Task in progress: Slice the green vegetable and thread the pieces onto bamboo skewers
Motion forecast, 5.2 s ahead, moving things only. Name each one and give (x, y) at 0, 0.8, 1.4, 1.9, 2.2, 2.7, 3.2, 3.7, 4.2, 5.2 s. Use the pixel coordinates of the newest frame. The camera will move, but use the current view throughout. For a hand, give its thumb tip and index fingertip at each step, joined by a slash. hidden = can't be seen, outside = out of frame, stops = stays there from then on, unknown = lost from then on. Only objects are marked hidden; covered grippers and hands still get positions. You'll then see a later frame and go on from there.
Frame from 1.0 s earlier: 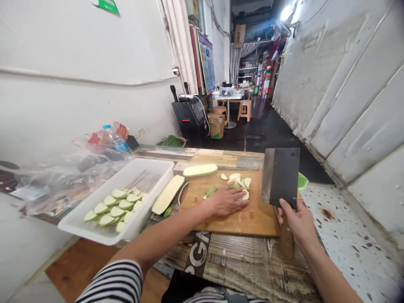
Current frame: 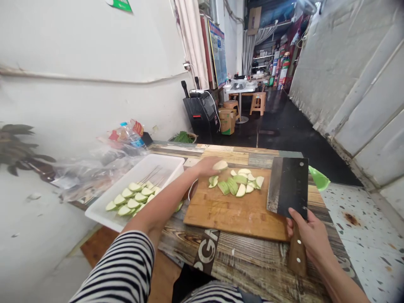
cleaver with wooden handle: (289, 195) (289, 195) (287, 195) (287, 194) (284, 195) (270, 213) (267, 215) (269, 216) (270, 217) (263, 218)
green zucchini half: (215, 167) (222, 207) (222, 217) (227, 214) (228, 215) (229, 234) (229, 234) (229, 236) stops
left hand: (221, 173)/(226, 160) (230, 205)/(232, 207) (227, 223)/(224, 196) (229, 224)/(235, 201) (229, 229)/(234, 205) (240, 225)/(242, 211) (240, 224)/(245, 212) (240, 224)/(245, 214) (241, 225)/(244, 214) (241, 225)/(245, 217)
right hand: (288, 209)/(295, 218) (286, 208)/(293, 214) (285, 209)/(292, 214) (285, 209)/(291, 214) (287, 213)/(292, 223) (294, 226)/(295, 228) (295, 229)/(295, 231) (295, 229)/(298, 233) (291, 228)/(293, 233) (285, 230)/(288, 234)

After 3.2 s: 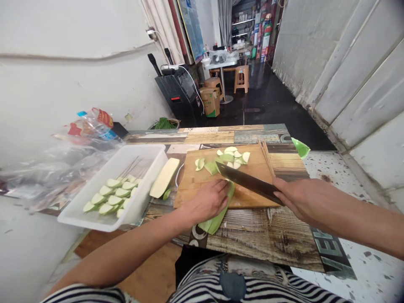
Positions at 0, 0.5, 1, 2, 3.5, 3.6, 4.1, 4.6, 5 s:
green zucchini half: (220, 210) (220, 211) (219, 210) (218, 213) (224, 199) stops
right hand: (279, 193)/(280, 195) (279, 193)/(282, 197) (276, 193)/(278, 197) (271, 196)/(273, 199) (274, 186)/(278, 189) (274, 187)/(278, 190) (273, 190)/(275, 193) (271, 190)/(273, 192) (269, 192)/(274, 197)

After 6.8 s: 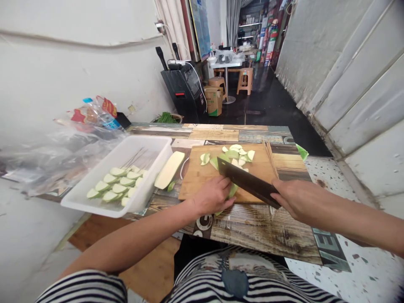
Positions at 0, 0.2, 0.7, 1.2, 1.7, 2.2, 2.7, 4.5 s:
cleaver with wooden handle: (252, 183) (250, 186) (252, 185) (248, 189) (248, 186) (245, 191) (247, 184) (245, 189)
green zucchini half: (229, 195) (228, 195) (230, 193) (225, 199) (223, 200) (223, 200) (225, 198) (222, 200)
left hand: (235, 198)/(235, 189) (235, 198)/(232, 189) (234, 198)/(230, 192) (230, 213)/(232, 192) (218, 213)/(227, 195) (218, 213)/(226, 195) (220, 209)/(225, 194) (219, 207)/(223, 195)
right hand: (274, 193)/(276, 199) (270, 194)/(272, 198) (275, 195)/(277, 199) (268, 195)/(271, 198) (272, 195)/(277, 200) (266, 198)/(268, 202) (269, 194)/(274, 198) (267, 198)/(273, 203)

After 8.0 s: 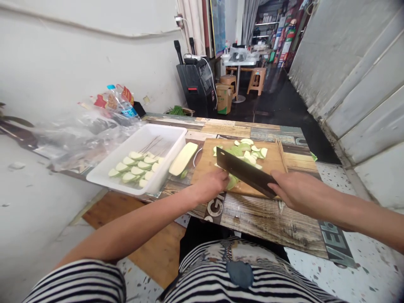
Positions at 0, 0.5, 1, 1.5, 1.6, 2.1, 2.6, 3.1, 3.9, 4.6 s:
cleaver with wooden handle: (250, 174) (249, 180) (248, 179) (247, 184) (246, 184) (247, 182) (247, 182) (247, 184) (257, 160) (280, 156)
green zucchini half: (232, 183) (231, 183) (230, 184) (229, 185) (229, 185) (229, 185) (228, 184) (228, 186) (233, 176) (237, 169)
right hand: (270, 184)/(274, 188) (268, 189)/(270, 193) (271, 188)/(274, 194) (265, 192)/(264, 193) (265, 190)/(265, 193) (267, 191)/(270, 196) (266, 192)/(269, 196) (266, 195)/(266, 197) (280, 178)/(287, 181) (298, 169)/(306, 166)

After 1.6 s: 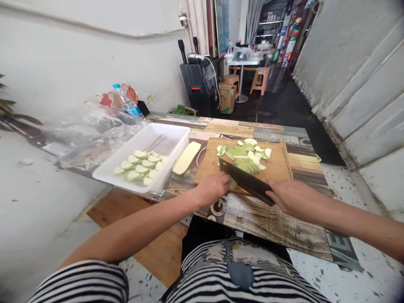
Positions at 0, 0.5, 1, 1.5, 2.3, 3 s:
cleaver with wooden handle: (250, 183) (251, 182) (251, 181) (251, 184) (261, 160) (285, 156)
green zucchini half: (232, 184) (232, 184) (231, 184) (231, 186) (236, 175) (240, 168)
left hand: (228, 185)/(228, 185) (228, 186)/(228, 186) (226, 186)/(226, 187) (225, 188)/(227, 187) (236, 192)/(231, 171) (240, 181)/(240, 162)
right hand: (269, 190)/(269, 193) (271, 191)/(274, 196) (271, 192)/(273, 196) (270, 195)/(270, 197) (285, 179)/(292, 181) (303, 169)/(311, 166)

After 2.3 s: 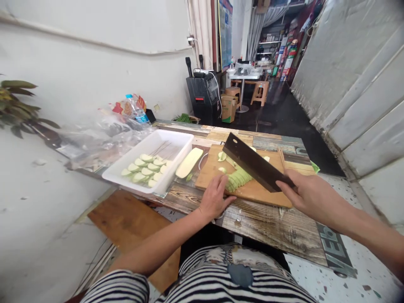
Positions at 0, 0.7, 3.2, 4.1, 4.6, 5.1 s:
cleaver with wooden handle: (258, 166) (282, 163) (219, 140) stops
green zucchini half: (235, 180) (238, 175) (236, 174) (227, 170) (222, 166) (222, 166)
left hand: (235, 196)/(230, 176) (238, 185)/(239, 168) (243, 186)/(242, 166) (232, 180)/(237, 161) (262, 161)/(255, 155) unknown
right hand: (279, 183)/(286, 186) (298, 176)/(305, 173) unknown

